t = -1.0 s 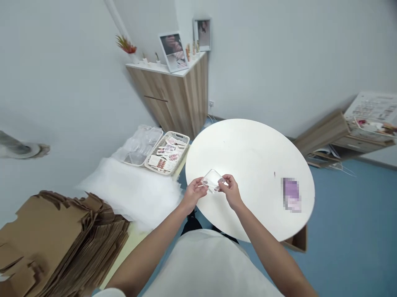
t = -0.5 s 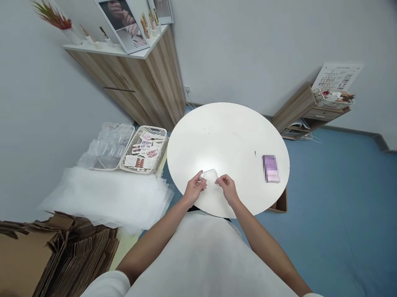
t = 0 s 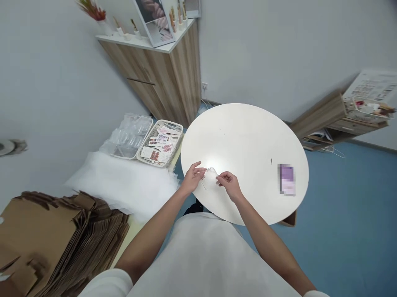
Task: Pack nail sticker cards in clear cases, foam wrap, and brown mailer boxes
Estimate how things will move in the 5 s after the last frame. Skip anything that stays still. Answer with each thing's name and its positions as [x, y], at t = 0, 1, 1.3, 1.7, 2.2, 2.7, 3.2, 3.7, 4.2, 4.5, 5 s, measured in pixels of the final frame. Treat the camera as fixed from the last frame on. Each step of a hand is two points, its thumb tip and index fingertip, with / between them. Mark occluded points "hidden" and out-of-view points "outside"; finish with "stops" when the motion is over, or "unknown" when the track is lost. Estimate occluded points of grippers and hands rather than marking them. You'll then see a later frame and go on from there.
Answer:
clear plastic hinged case: [210, 177] [121, 130] [127, 127] stops
purple nail sticker card: [163, 139] [163, 139] [163, 139] [163, 139] [162, 141] [162, 136] [204, 168] [238, 187] [230, 184] [208, 174] [192, 163]
left hand: [203, 171]/[202, 163] [119, 134]/[117, 129] [125, 129]/[122, 123] [123, 128]/[120, 122] [156, 144]/[157, 138] [159, 142]/[158, 136] [197, 171]/[195, 166] [233, 191]/[230, 188] [224, 190]/[223, 181] [205, 182]/[203, 170] [189, 168]/[189, 160]
right hand: [219, 177]/[220, 178] [124, 132]/[130, 131] [130, 128]/[136, 128] [138, 130]/[141, 130] [168, 142]/[166, 138] [165, 138]/[168, 133] [210, 171]/[214, 162] [247, 191]/[247, 181] [236, 195]/[236, 178] [213, 182]/[214, 168] [195, 168]/[195, 159]

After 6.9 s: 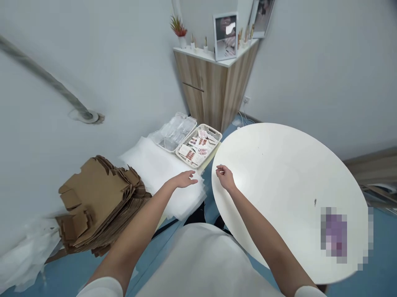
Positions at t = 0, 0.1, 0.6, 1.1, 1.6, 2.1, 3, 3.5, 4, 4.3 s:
clear plastic hinged case: hidden hidden [174, 124] [175, 124] [199, 133] [252, 214] [276, 224] [291, 231] [296, 233] [297, 237]
left hand: [198, 181]/[196, 173] [190, 166]/[188, 159] [164, 117]/[169, 121] [168, 117]/[174, 121] [195, 132]/[194, 126] [253, 206]/[253, 179] [269, 229]/[268, 223] [285, 231]/[280, 225] [288, 246]/[287, 218] [289, 248]/[289, 222]
right hand: [217, 172]/[216, 168] [209, 165]/[208, 162] [182, 129]/[184, 127] [178, 125]/[179, 124] [203, 142]/[207, 139] [262, 211]/[260, 206] [287, 230]/[287, 227] [298, 234]/[298, 225] [299, 244]/[298, 224] [298, 253]/[297, 235]

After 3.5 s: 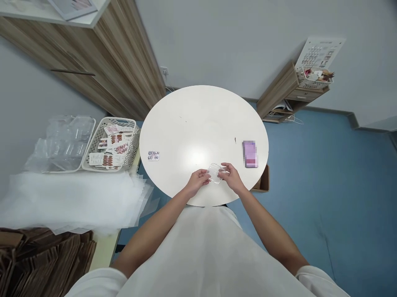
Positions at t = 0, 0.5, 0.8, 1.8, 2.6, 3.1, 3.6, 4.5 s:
clear plastic hinged case: [215, 173] [217, 172] [218, 175] [212, 175] [210, 173] [209, 170] [210, 168] [210, 165]
left hand: [211, 176]/[210, 173] [216, 185]/[213, 164] [216, 186]/[214, 167] [209, 183]/[207, 174] [206, 185]/[203, 178] [204, 183]/[202, 177] [205, 183]/[203, 175] [169, 176]/[168, 169]
right hand: [219, 173]/[220, 165] [222, 179]/[220, 165] [223, 185]/[220, 173] [219, 176]/[217, 170] [218, 180]/[218, 174] [216, 181]/[215, 173] [217, 180]/[216, 174] [200, 174]/[201, 166]

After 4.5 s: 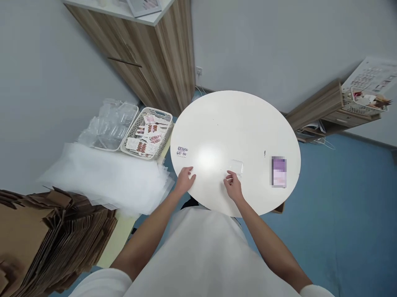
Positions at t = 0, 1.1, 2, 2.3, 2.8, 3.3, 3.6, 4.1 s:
clear plastic hinged case: [235, 173] [235, 173] [236, 175] [235, 174] [235, 174] [237, 180] [242, 182] [247, 183]
purple nail sticker card: [182, 152] [186, 156] [235, 182] [235, 180] [234, 180] [237, 185] [242, 188] [246, 191]
left hand: [195, 175]/[194, 168] [184, 162]/[183, 150] [230, 188]/[231, 175] [229, 187]/[230, 174] [230, 188]/[229, 176] [230, 187]/[228, 179] [235, 191]/[232, 181] [237, 192]/[235, 183]
right hand: [226, 181]/[227, 172] [191, 162]/[192, 150] [239, 190]/[240, 177] [238, 189]/[238, 176] [239, 189]/[240, 176] [243, 189]/[243, 179] [254, 182]/[248, 179] [258, 182]/[253, 176]

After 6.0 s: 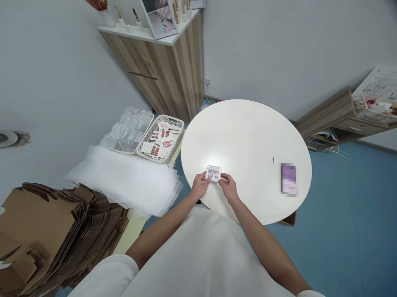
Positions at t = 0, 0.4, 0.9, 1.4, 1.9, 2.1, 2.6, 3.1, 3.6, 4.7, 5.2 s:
clear plastic hinged case: [213, 173] [194, 159] [192, 153] stops
purple nail sticker card: [213, 173] [194, 159] [191, 153] stops
white foam wrap sheet: [127, 178] [127, 178] [127, 178] [127, 178] [127, 178] [127, 178] [127, 178] [127, 178] [129, 176] [128, 177] [146, 170]
left hand: [210, 179]/[207, 172] [191, 163]/[189, 157] [188, 158]/[186, 152] [188, 160]/[185, 153] [192, 177]/[190, 170] [195, 191]/[193, 184] [166, 195]/[163, 189] [152, 192]/[148, 185] [141, 184]/[146, 181] [145, 190]/[146, 186] [153, 187]/[146, 181]
right hand: [220, 180]/[221, 175] [197, 165]/[200, 159] [193, 160]/[197, 154] [192, 161]/[200, 153] [204, 178]/[205, 170] [208, 188]/[207, 182] [183, 190]/[182, 185] [152, 180]/[152, 170] [146, 195]/[138, 190] [142, 171]/[146, 172] [165, 166]/[163, 163]

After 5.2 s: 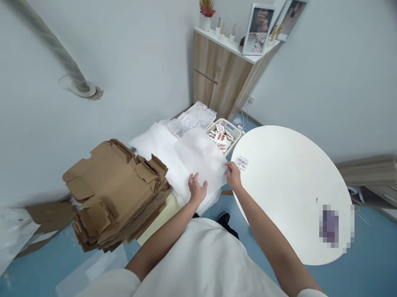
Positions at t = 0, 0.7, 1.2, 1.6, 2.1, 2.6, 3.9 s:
clear plastic hinged case: [241, 163] [241, 163] [241, 163] [241, 163] [241, 163] [241, 163] [285, 213]
purple nail sticker card: [241, 163] [241, 163] [241, 163] [241, 163] [241, 163] [241, 163] [285, 213]
white foam wrap sheet: [200, 163] [273, 200] [274, 202] [276, 199] stops
left hand: [205, 182]/[198, 174] [257, 205]/[258, 190] [261, 209]/[262, 198] [264, 219]/[266, 209] [267, 216]/[268, 204] [244, 180]/[240, 169] [279, 216]/[280, 209]
right hand: [230, 169]/[225, 165] [295, 230]/[293, 221] [290, 232]/[288, 224] [284, 231]/[284, 219] [288, 228]/[288, 218] [261, 193]/[261, 186] [289, 232]/[288, 219]

